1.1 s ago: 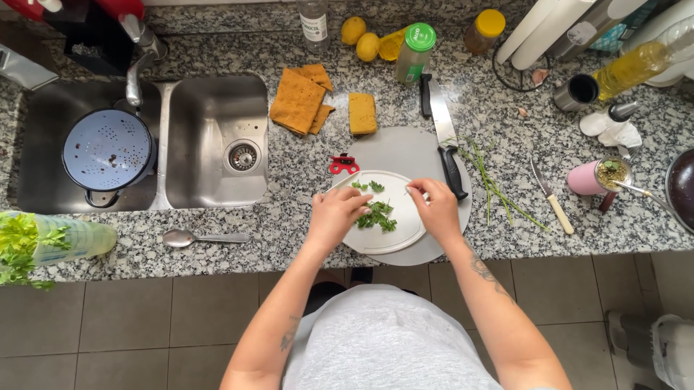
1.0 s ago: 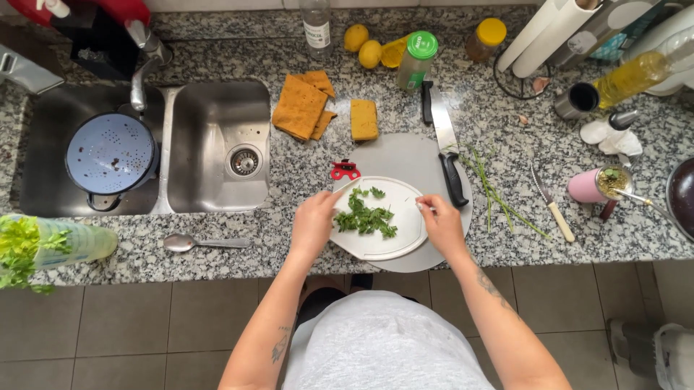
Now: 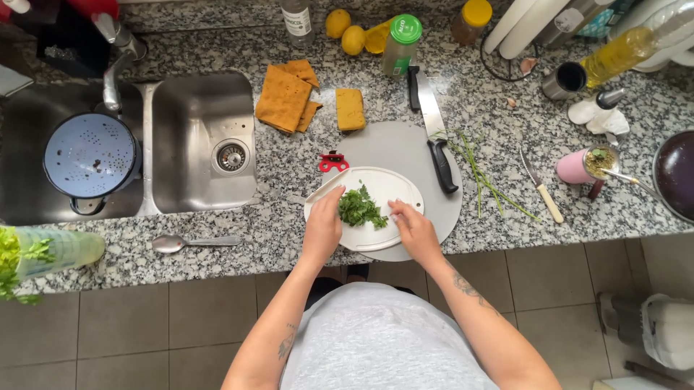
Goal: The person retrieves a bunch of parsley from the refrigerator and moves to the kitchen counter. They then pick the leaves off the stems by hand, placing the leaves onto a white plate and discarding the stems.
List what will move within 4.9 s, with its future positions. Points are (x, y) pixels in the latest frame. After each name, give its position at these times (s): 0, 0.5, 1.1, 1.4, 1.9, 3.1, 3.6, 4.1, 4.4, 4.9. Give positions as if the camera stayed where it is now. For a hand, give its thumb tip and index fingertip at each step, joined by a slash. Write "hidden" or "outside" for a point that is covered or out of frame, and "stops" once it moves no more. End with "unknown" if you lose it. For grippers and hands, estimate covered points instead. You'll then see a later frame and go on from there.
bunch of parsley stems: (486, 182) (486, 182) (486, 176) (508, 166) (527, 149) hidden (463, 167) (461, 181) (451, 184) (458, 196)
left hand: (332, 213)/(343, 187) (396, 217)/(406, 205) (482, 170)/(487, 167) (503, 156)/(511, 156) (495, 106)/(515, 119) (462, 112)/(452, 143) (499, 173)/(475, 176) (488, 185)/(473, 186) (477, 192)/(461, 191) (486, 204)/(472, 201)
right hand: (395, 217)/(392, 217) (500, 220)/(501, 217) (503, 183)/(503, 185) (528, 169)/(523, 172) (527, 143)/(552, 124) (492, 175)/(482, 157) (520, 191)/(515, 177) (509, 183)/(511, 185) (508, 185)/(509, 186) (501, 187)/(504, 185)

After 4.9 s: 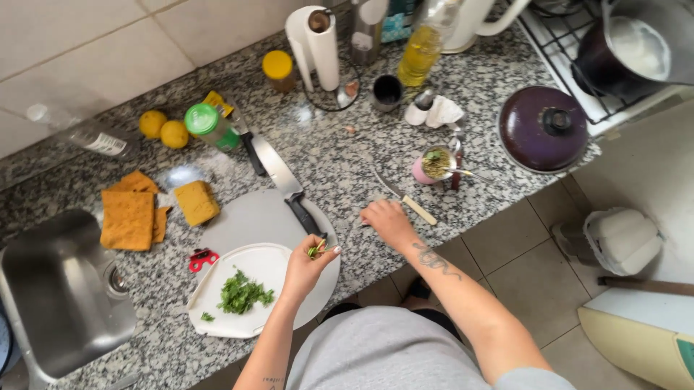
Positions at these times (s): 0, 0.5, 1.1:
bunch of parsley stems: (316, 250) (563, 274) outside
left hand: (339, 252)/(326, 253) (578, 274)/(558, 291) outside
right hand: (361, 220)/(363, 217) (569, 289)/(585, 299) outside

